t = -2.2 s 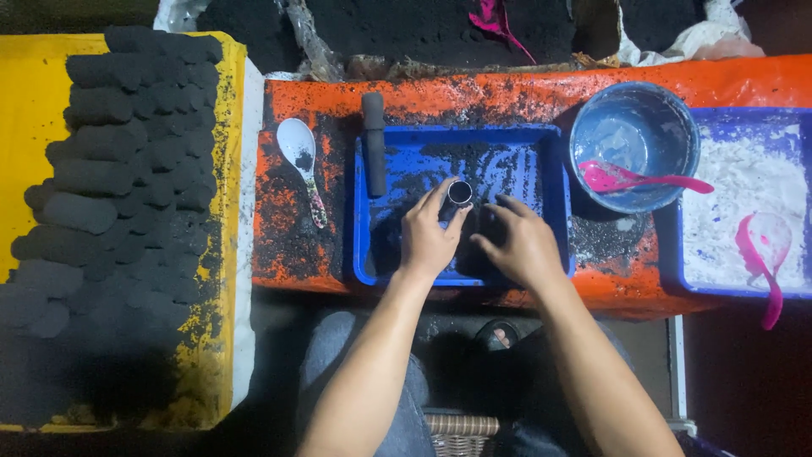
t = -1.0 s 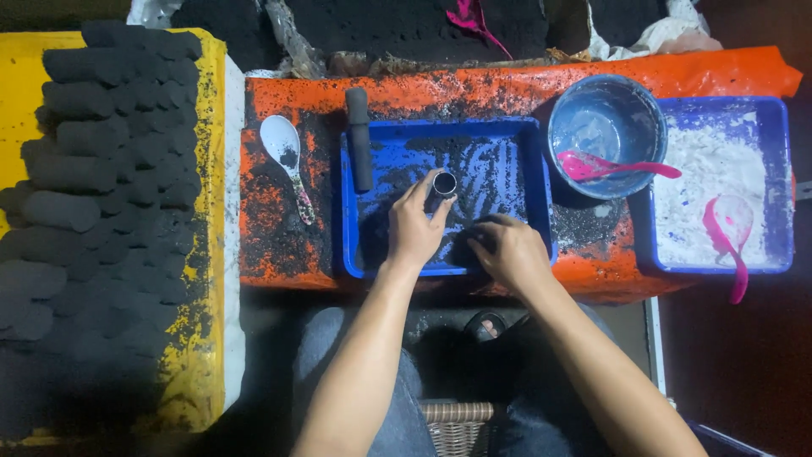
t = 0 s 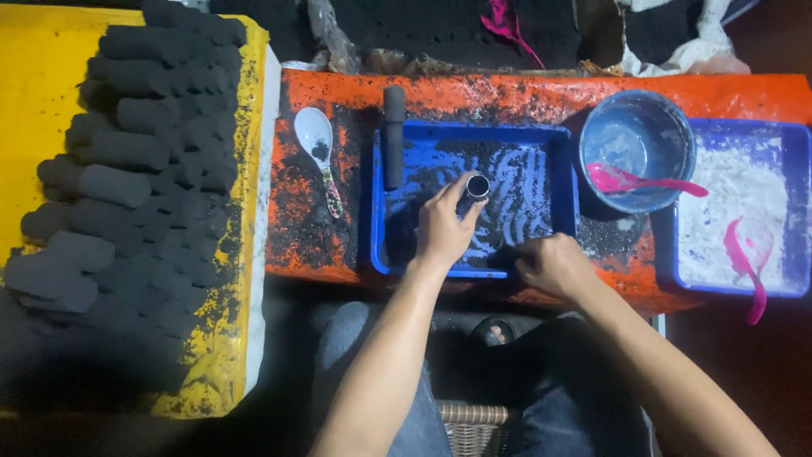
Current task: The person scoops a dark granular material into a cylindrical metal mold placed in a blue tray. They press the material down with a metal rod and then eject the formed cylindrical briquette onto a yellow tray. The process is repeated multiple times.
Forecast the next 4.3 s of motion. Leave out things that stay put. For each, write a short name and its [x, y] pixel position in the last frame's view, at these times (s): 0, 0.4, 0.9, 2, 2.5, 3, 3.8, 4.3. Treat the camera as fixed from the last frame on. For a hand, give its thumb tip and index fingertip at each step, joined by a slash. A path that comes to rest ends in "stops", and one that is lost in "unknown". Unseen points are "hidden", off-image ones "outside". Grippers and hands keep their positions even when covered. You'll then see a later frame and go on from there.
right hand: [518, 267]/[519, 260] [479, 239]/[474, 211] [500, 262]/[492, 259] [499, 260]/[484, 240] [477, 267]/[468, 251] [524, 245]/[533, 221] [530, 254]/[531, 255] [523, 252]/[520, 253]

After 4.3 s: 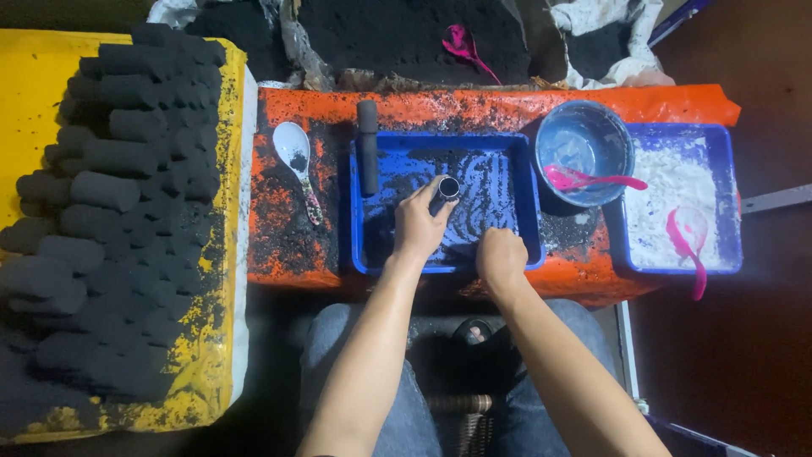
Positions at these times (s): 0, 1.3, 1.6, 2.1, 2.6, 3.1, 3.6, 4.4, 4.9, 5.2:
right hand: [493, 248]/[491, 251] [454, 183]/[453, 170] [455, 179]/[455, 169] [452, 227]/[454, 192] [489, 264]/[489, 262] [481, 253]/[500, 247] [494, 254]/[500, 253] [453, 183]/[447, 171] [464, 215]/[452, 203] [464, 208]/[445, 192]

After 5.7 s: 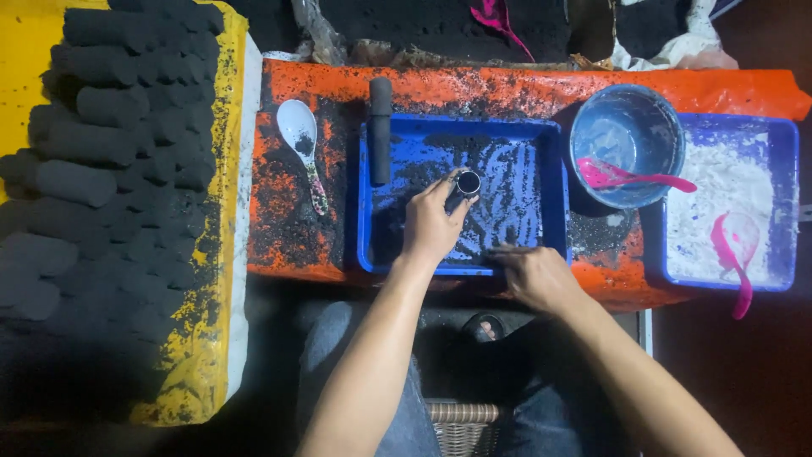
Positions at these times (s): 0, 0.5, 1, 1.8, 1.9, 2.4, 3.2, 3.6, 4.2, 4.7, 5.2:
right hand: [509, 270]/[497, 267] [500, 258]/[519, 244] [495, 259]/[513, 249] [496, 259]/[499, 248] [473, 258]/[477, 251] [496, 193]/[503, 185] [508, 194]/[497, 182] [481, 174]/[464, 150] [474, 260]/[462, 255] [481, 284]/[486, 276] [476, 259]/[491, 243]

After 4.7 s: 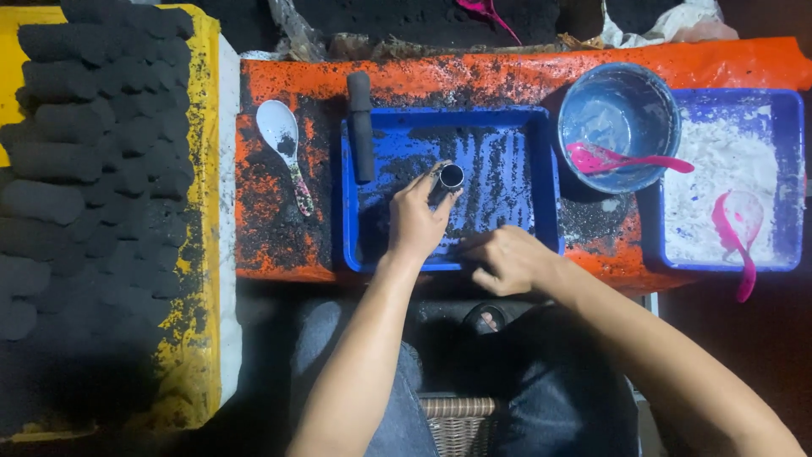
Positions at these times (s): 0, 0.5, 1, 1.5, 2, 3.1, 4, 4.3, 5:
left hand: [452, 195]/[446, 169] [453, 194]/[446, 167] [453, 195]/[445, 169] [454, 193]/[445, 169] [450, 194]/[444, 169] [447, 195]/[450, 169] [442, 202]/[447, 170] [443, 201]/[446, 170] [423, 197]/[426, 177]
right hand: [469, 278]/[475, 269] [466, 252]/[482, 235] [481, 243]/[479, 246] [476, 246]/[474, 244] [486, 186]/[488, 174] [484, 163]/[469, 145] [457, 196]/[444, 186] [464, 195]/[450, 196] [493, 151]/[481, 125]

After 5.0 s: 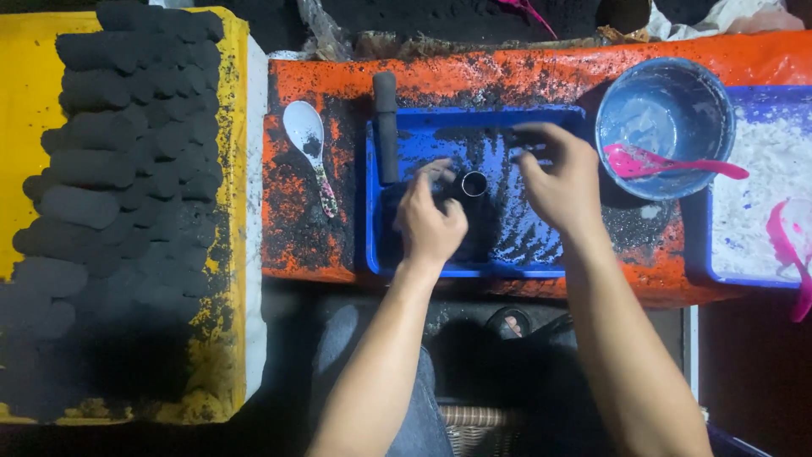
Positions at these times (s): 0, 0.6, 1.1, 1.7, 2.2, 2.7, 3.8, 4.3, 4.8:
dark gray pressing rod: [386, 127] [385, 102] [392, 98] [500, 155] [494, 158] [498, 161] [481, 174] stops
left hand: [448, 202]/[451, 182] [407, 99]/[369, 89] [417, 98]/[391, 97] [524, 152]/[489, 113] [517, 157]/[485, 117] [518, 163]/[491, 124] [484, 143]/[498, 152] [484, 149]/[495, 168] [486, 149]/[498, 168]
right hand: [524, 156]/[512, 128] [453, 214]/[471, 166] [459, 208]/[466, 181] [459, 203]/[468, 178] [458, 202]/[468, 177] [461, 204]/[468, 180] [458, 203]/[462, 176] [458, 205]/[464, 179] [456, 202]/[464, 184]

